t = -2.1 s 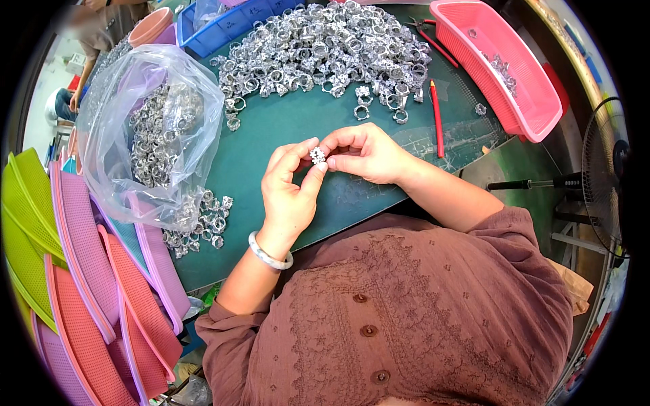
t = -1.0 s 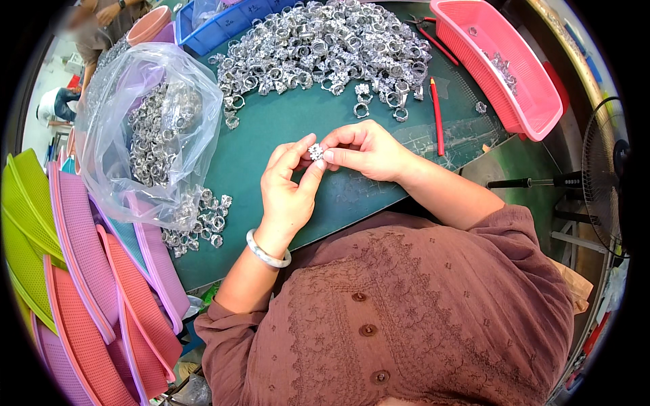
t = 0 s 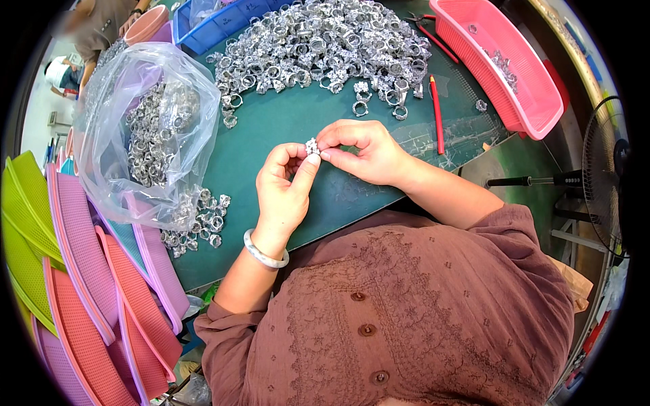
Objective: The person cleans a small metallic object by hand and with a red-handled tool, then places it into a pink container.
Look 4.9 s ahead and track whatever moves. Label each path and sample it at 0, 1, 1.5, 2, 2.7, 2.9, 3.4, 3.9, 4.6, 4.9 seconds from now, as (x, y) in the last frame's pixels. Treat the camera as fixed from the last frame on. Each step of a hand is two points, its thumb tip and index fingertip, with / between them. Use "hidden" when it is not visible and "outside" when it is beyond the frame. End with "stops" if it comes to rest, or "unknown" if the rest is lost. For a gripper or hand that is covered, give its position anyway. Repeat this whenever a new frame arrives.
ornate silver ring: (312, 147) (304, 166) (308, 165) (302, 165) (303, 167) (304, 167) (307, 166) hidden hidden hidden
ornate silver ring: (360, 108) (358, 108) (329, 145) (326, 148) (327, 147) (324, 152) (322, 155) (312, 175) hidden hidden
ornate silver ring: (361, 88) (361, 88) (361, 88) (361, 88) (361, 88) (361, 88) (361, 88) (361, 89) (322, 142) (321, 143)
left hand: (316, 158)/(311, 152) (312, 166)/(313, 142) (331, 157)/(328, 149) (327, 159)/(321, 153) (325, 156)/(320, 151) (329, 161)/(326, 153) (328, 167)/(321, 143) (308, 161)/(314, 152) (313, 151)/(315, 146) (314, 153)/(316, 148)
right hand: (327, 155)/(323, 150) (373, 110)/(358, 100) (340, 142)/(333, 134) (337, 153)/(325, 138) (337, 158)/(324, 133) (338, 159)/(318, 127) (380, 95)/(366, 82) (369, 90)/(368, 87) (334, 149)/(323, 140) (331, 150)/(323, 143)

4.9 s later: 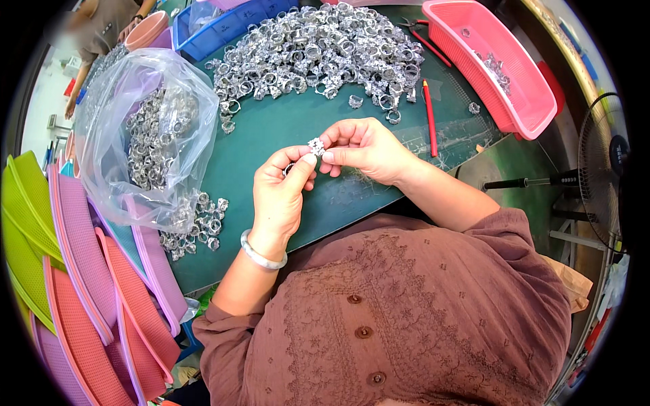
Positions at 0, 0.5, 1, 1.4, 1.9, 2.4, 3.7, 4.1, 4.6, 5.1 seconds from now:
ornate silver ring: (316, 147) (317, 148) (317, 151) (317, 153) (318, 158) (307, 159) hidden hidden hidden hidden
ornate silver ring: (355, 101) (355, 101) (355, 101) (355, 101) (355, 101) (355, 101) (316, 151) (317, 151) (317, 158) (319, 161)
left hand: (310, 157)/(311, 152) (309, 157)/(311, 153) (301, 153)/(309, 156) (297, 149)/(316, 168) (315, 157)/(321, 164) (313, 166)/(308, 150) (309, 160)/(311, 155) (310, 161)/(312, 156) (311, 159)/(319, 163) (326, 170)/(315, 146)
right hand: (326, 154)/(318, 148) (325, 156)/(314, 139) (327, 158)/(314, 142) (327, 161)/(315, 143) (329, 163)/(313, 145) (368, 100)/(357, 91) (325, 159)/(318, 152) (328, 161)/(320, 154) (329, 166)/(322, 160) (337, 163)/(324, 160)

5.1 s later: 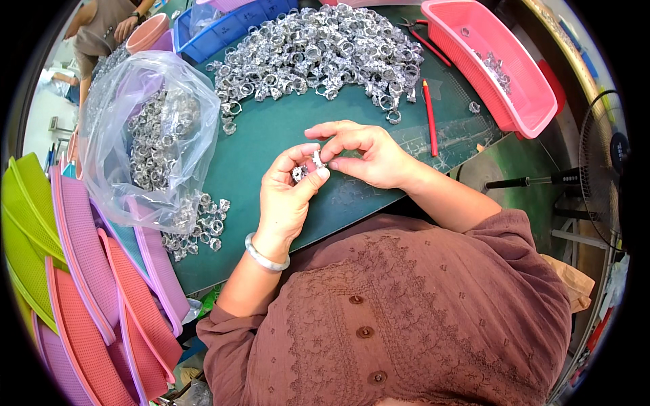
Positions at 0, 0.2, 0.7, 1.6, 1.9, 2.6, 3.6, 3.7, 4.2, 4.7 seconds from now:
ornate silver ring: (319, 161) (302, 164) hidden hidden hidden hidden hidden hidden hidden hidden
clear plastic bag of rings: (150, 141) (150, 141) (150, 141) (138, 127) (132, 147) stops
bunch of silver rings: hidden hidden hidden hidden hidden hidden (313, 111) (309, 112) (289, 111) (289, 111)
left hand: (326, 170)/(315, 147) (304, 165)/(305, 152) (150, 125)/(128, 129) (182, 132)/(183, 127) (182, 143)/(169, 125) (271, 158)/(265, 151) (304, 151)/(292, 116) (302, 150)/(289, 117) (289, 137)/(282, 124) (282, 133)/(282, 124)
right hand: (337, 163)/(324, 160) (336, 157)/(328, 154) (347, 153)/(339, 151) (358, 130)/(350, 129) unknown

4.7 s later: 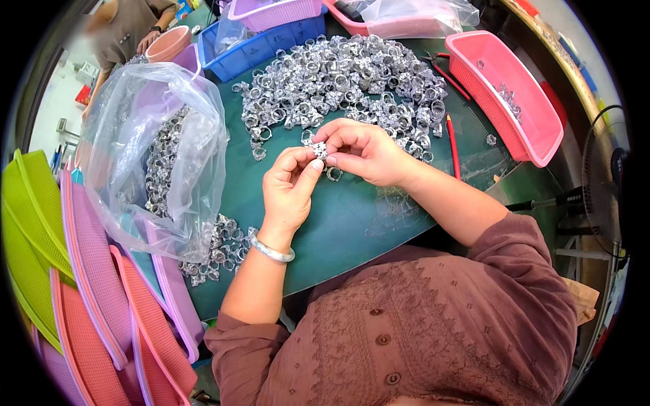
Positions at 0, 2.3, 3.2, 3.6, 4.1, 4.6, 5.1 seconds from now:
ornate silver ring: (319, 150) (323, 152) (294, 160) (299, 169) (306, 181) stops
left hand: (318, 163)/(319, 154) (321, 166)/(320, 159) (303, 163)/(296, 141) (318, 162)/(318, 156) (331, 172)/(328, 168) stops

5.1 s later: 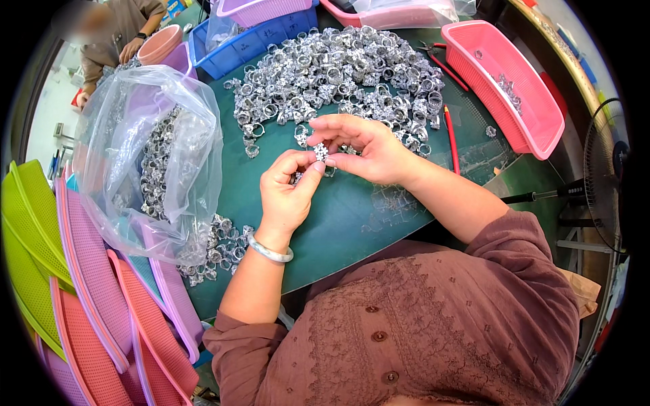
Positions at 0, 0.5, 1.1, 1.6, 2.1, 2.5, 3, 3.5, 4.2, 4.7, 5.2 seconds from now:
ornate silver ring: (297, 178) (295, 175) hidden hidden hidden (299, 173) (290, 174) (301, 173) (315, 169) (315, 176) (313, 178)
ornate silver ring: (321, 151) (318, 151) (317, 151) (318, 151) (318, 151) (315, 153) (280, 156) (293, 164) (301, 160) (295, 155) (305, 171)
ornate silver ring: hidden hidden hidden hidden hidden hidden hidden (322, 129) (327, 132) (329, 135) (329, 142)
left hand: (321, 167)/(318, 161) (317, 163)/(317, 160) (317, 164)/(317, 161) (317, 163)/(317, 160) (317, 159)/(316, 157) (325, 165)/(318, 144) (290, 154)/(286, 140) (288, 148)/(299, 144) (295, 151)/(311, 135) (281, 146)/(312, 142) (296, 152)/(315, 149)
right hand: (332, 161)/(313, 124) (328, 161)/(315, 131) (327, 162)/(317, 144) (327, 162)/(318, 143) (328, 162)/(319, 143) (332, 155)/(319, 134) (340, 142)/(327, 131) (335, 140)/(330, 136) (338, 129)/(328, 122) (339, 131)/(330, 127) (338, 138)/(330, 134)

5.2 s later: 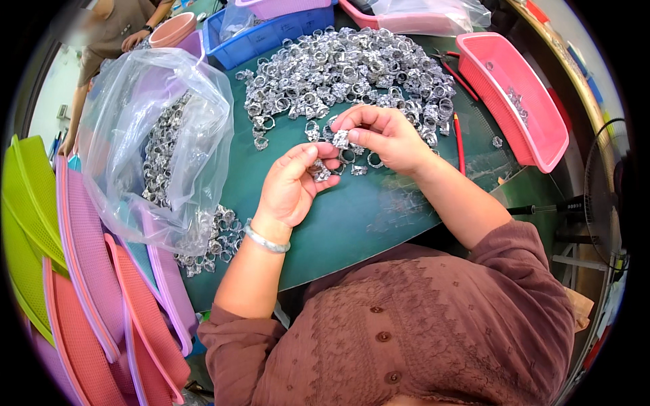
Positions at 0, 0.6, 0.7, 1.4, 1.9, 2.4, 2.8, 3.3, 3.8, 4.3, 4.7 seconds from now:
ornate silver ring: (341, 139) (336, 152) (336, 151) (334, 151) (334, 152) (334, 151) (334, 151) (332, 151) (319, 151) hidden hidden
left hand: (308, 147)/(327, 145) (333, 163)/(336, 154) (334, 163)/(337, 154) (331, 163)/(335, 154) (330, 161)/(335, 152) (330, 162)/(334, 153) (330, 162)/(334, 153) (333, 159)/(330, 141) (323, 160)/(318, 129) (307, 146)/(314, 147) (336, 162)/(332, 159)
right hand: (350, 136)/(343, 132) (340, 147)/(332, 145) (339, 147)/(332, 146) (340, 149)/(333, 148) (341, 149)/(333, 148) (341, 145)/(335, 143) (342, 144)/(336, 142) (344, 144)/(334, 139) (353, 136)/(339, 130) (350, 151)/(344, 145) (345, 154)/(333, 139)

